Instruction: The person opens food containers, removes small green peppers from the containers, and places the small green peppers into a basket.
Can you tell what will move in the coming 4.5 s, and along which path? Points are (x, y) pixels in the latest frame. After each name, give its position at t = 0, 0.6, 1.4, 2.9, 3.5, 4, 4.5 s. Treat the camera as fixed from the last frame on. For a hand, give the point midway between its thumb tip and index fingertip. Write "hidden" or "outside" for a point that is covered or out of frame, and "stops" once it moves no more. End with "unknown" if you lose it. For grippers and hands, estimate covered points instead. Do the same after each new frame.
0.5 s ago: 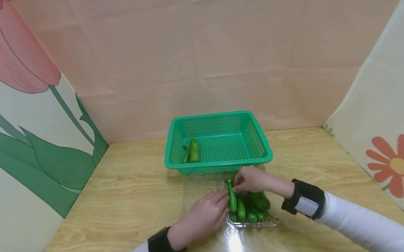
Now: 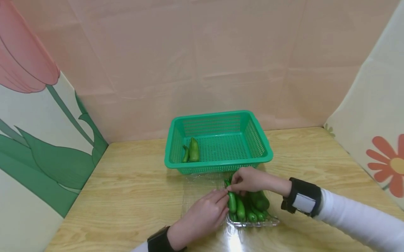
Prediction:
slender green pepper: (232, 200) (232, 199) (233, 196) (237, 180) (238, 167) (234, 153) (225, 139)
short small green pepper: hidden hidden hidden (233, 198) (234, 187) (229, 176) (220, 163)
right hand: (241, 191) (240, 190) (240, 187) (244, 169) (244, 157) (240, 143) (232, 129)

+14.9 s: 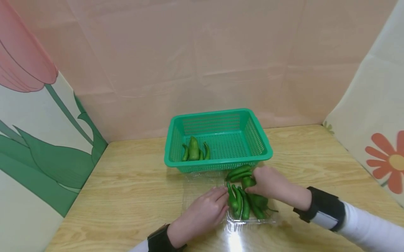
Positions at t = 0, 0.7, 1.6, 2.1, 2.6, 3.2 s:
plump green pepper with long stem: (255, 192) (259, 192) (263, 187) (257, 177) (245, 160) (231, 142)
right hand: (262, 190) (265, 190) (265, 184) (261, 173) (251, 154) (240, 138)

